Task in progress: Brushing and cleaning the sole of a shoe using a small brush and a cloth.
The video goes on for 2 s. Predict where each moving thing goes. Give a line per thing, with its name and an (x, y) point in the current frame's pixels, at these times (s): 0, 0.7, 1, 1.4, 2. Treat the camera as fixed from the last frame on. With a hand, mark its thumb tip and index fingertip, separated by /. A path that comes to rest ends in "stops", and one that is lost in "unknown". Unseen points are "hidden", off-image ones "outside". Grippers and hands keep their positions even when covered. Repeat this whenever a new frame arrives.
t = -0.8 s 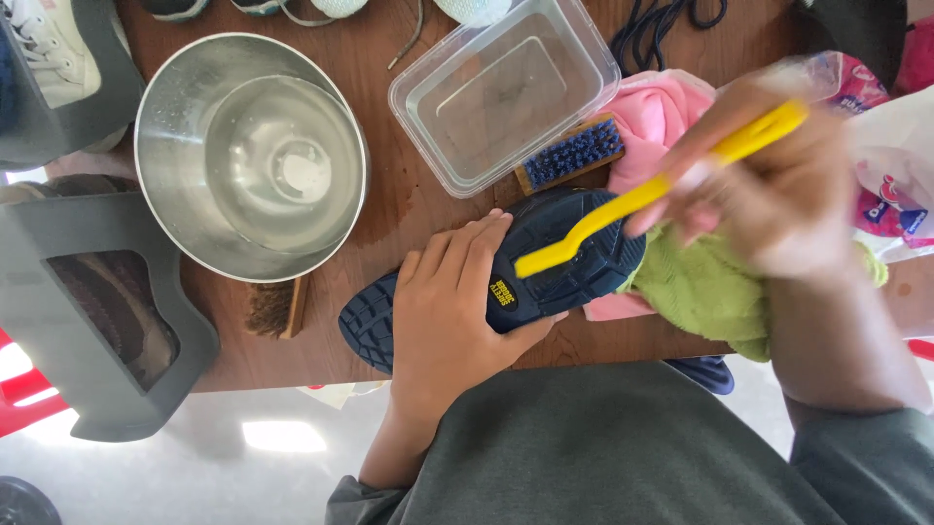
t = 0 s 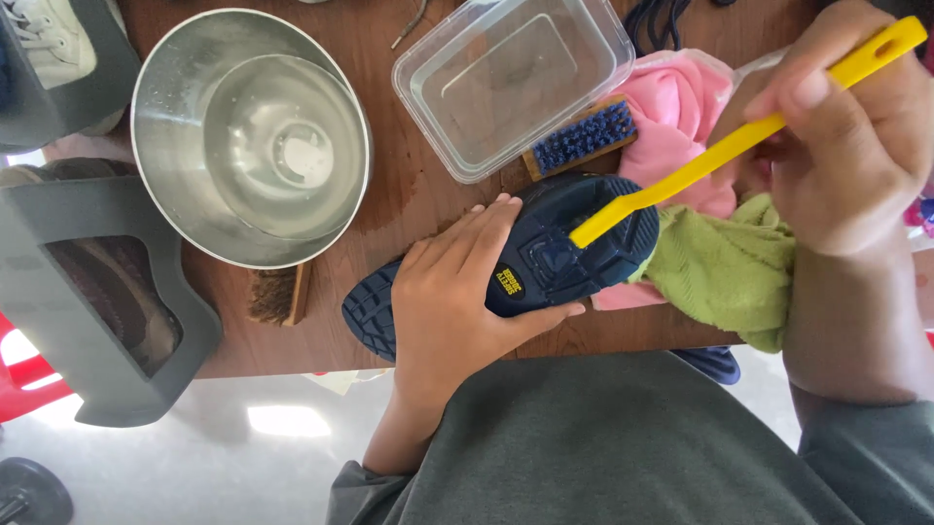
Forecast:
yellow toothbrush: (747, 136) (706, 175) (706, 160) (675, 197) (685, 208)
right hand: (750, 101)/(750, 123) (735, 128)/(714, 148) (720, 150)/(705, 139) (705, 190)/(705, 175) (716, 185)/(697, 183)

